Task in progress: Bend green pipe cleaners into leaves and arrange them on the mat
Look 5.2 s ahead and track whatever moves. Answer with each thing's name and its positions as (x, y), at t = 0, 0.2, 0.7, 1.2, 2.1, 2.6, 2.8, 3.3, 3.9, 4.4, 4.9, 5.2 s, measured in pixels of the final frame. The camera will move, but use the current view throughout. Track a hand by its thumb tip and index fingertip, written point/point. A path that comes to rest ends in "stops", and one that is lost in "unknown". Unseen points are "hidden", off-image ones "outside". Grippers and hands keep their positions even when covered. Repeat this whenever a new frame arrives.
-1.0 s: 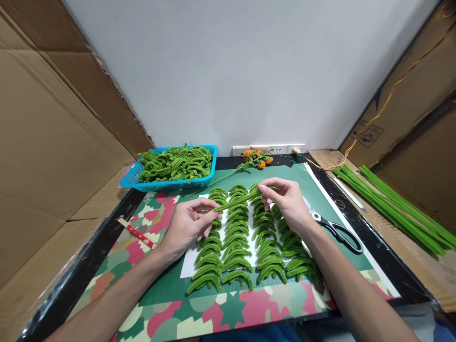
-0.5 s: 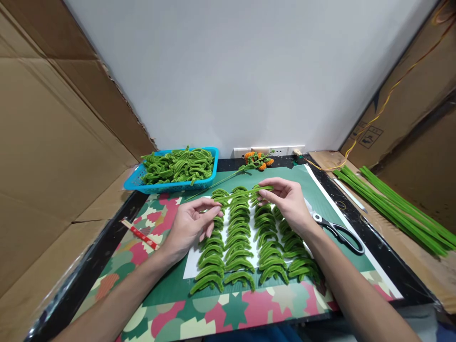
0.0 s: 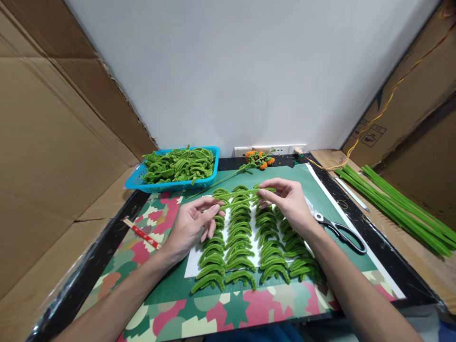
bunch of short green pipe cleaners: (248, 197) (247, 197) (246, 197) (246, 196) (244, 208) (245, 211) (245, 211) (253, 182) (283, 171) (274, 174) (250, 204) (239, 211)
left hand: (221, 206)/(219, 206) (218, 203)/(217, 206) (219, 202)/(218, 203) (221, 204)/(218, 204) (221, 205)/(217, 207) (223, 207)/(221, 207) (221, 205)/(219, 206) (210, 194)/(211, 193) (210, 191)/(210, 184) (211, 192)/(214, 186) (229, 219)/(236, 209) (227, 211)/(230, 222)
right hand: (258, 193)/(260, 190) (257, 193)/(259, 191) (255, 197)/(257, 194) (258, 192)/(258, 190) (243, 215)/(244, 214) (244, 218)/(252, 226) (243, 216)/(245, 220) (253, 191)/(254, 199) (282, 168)/(274, 170) (280, 167)/(264, 172) (251, 206)/(240, 203) (241, 218)/(237, 210)

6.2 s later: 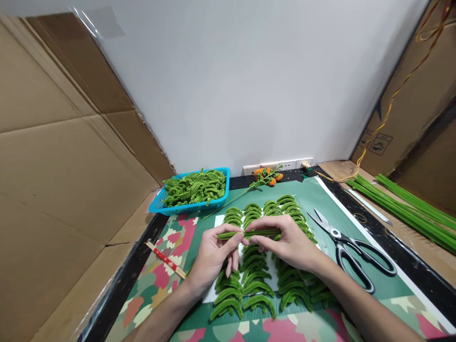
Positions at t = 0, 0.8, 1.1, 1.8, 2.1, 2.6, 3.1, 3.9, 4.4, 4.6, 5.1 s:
bunch of short green pipe cleaners: (247, 235) (247, 234) (247, 237) (244, 236) (243, 235) (242, 239) (241, 247) (267, 288) (328, 314) (332, 312) (315, 311)
left hand: (246, 233)/(243, 235) (242, 230)/(238, 237) (242, 231)/(239, 239) (243, 234)/(239, 236) (245, 235)/(240, 236) (243, 237)/(241, 240) (242, 252)/(241, 256) (267, 289)/(260, 283) (337, 314)/(321, 308) (334, 320)/(319, 303) (325, 323)/(310, 310)
right hand: (252, 239)/(244, 234) (266, 235)/(252, 237) (265, 240)/(255, 240) (250, 236)/(255, 247) (249, 240)/(253, 247) (259, 240)/(257, 252) (246, 251)/(253, 266) (275, 283)/(281, 305) (347, 334)/(341, 333) (358, 340)/(341, 328) (338, 333)/(322, 327)

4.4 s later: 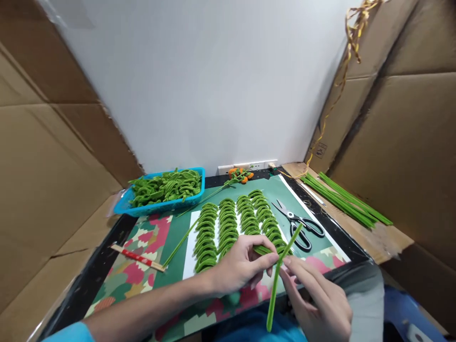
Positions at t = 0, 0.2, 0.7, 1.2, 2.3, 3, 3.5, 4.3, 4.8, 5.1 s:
bunch of short green pipe cleaners: (279, 260) (281, 259) (271, 262) (272, 260) (265, 242) (258, 237) (259, 234) (275, 242) (283, 261) (293, 257)
left hand: (283, 256)/(275, 261) (282, 262)/(275, 260) (276, 264)/(269, 265) (275, 263)/(270, 265) (268, 240)/(262, 243) (253, 239)/(257, 244) (262, 232)/(258, 237) (262, 231)/(255, 234) (270, 245)/(267, 245) (284, 282)/(279, 278)
right hand: (289, 269)/(284, 267) (295, 270)/(285, 264) (285, 273)/(274, 269) (283, 269)/(275, 266) (281, 255)/(266, 245) (263, 235)/(261, 243) (259, 234)/(264, 246) (274, 242)/(280, 261) (283, 257)/(282, 272) (293, 255)/(291, 271)

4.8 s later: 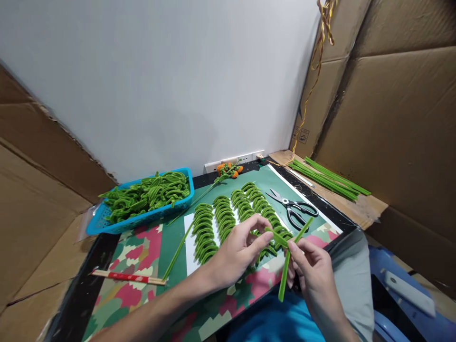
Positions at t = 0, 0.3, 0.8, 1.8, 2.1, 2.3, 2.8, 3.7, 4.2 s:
bunch of short green pipe cleaners: (289, 247) (297, 240) (296, 247) (279, 252) (286, 257) (290, 269) (283, 262) (273, 256) (278, 260)
left hand: (275, 234)/(271, 235) (293, 266)/(286, 264) (291, 264)/(278, 271) (281, 246)/(277, 255) (292, 261)/(285, 277) (303, 277)/(300, 284) (290, 264)/(289, 284) (271, 249)/(276, 252) (282, 257)/(278, 270)
right hand: (288, 243)/(288, 257) (297, 239)/(297, 254) (298, 238)/(297, 256) (272, 256)/(272, 270) (289, 257)/(292, 271) (291, 256)/(294, 269) (286, 254)/(289, 266) (285, 250)/(282, 239) (281, 251)/(282, 259)

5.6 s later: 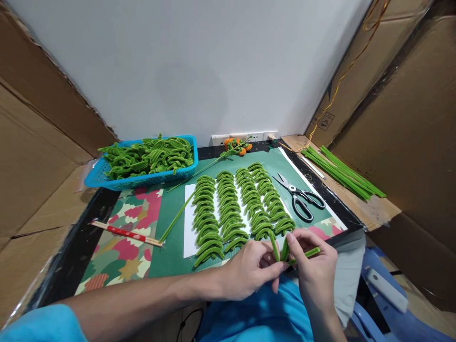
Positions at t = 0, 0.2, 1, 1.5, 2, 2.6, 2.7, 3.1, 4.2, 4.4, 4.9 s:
bunch of short green pipe cleaners: (286, 256) (286, 258) (279, 244) (277, 245) (270, 247) (271, 241) (270, 241) (269, 242) (269, 236) stops
left hand: (293, 267)/(277, 278) (296, 272)/(276, 277) (283, 243)/(281, 254) (280, 240)/(274, 247) (274, 235)/(269, 254) (278, 238)/(273, 247) (277, 238)/(273, 240) (278, 237)/(271, 249) (277, 237)/(268, 242) (276, 236)/(270, 242) (279, 239)/(269, 250)
right hand: (287, 235)/(288, 242) (286, 233)/(288, 241) (294, 235)/(296, 230) (286, 234)/(294, 226) (278, 238)/(275, 238) (281, 236)/(282, 227) (281, 236)/(282, 227) (280, 239)/(282, 229) (279, 237)/(281, 229) (281, 236)/(281, 229) (284, 244)/(279, 245)

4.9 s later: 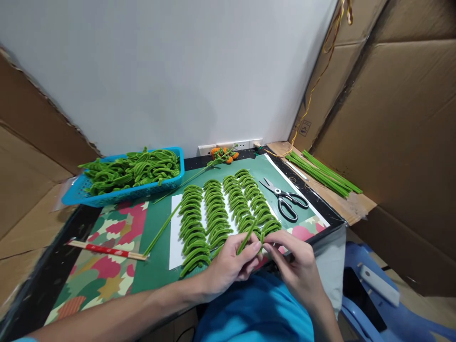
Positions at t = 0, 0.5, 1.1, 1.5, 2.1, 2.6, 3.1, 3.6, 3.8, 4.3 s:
bunch of short green pipe cleaners: (255, 239) (255, 242) (253, 247) (256, 244) (256, 245) (258, 249) (258, 250) (257, 244) stops
left hand: (262, 241)/(255, 254) (262, 243)/(253, 256) (261, 250)/(251, 255) (263, 242)/(261, 255) (268, 247)/(260, 255) (271, 256)/(261, 274) (266, 259)/(261, 272) (264, 244)/(260, 259) (266, 243)/(260, 261) (266, 247)/(261, 256)
right hand: (268, 245)/(263, 247) (265, 250)/(260, 256) (264, 252)/(259, 260) (273, 245)/(266, 240) (273, 249)/(259, 243) (280, 257)/(256, 245) (279, 254)/(262, 241) (268, 248)/(266, 248) (267, 249)/(268, 255) (267, 245)/(269, 251)

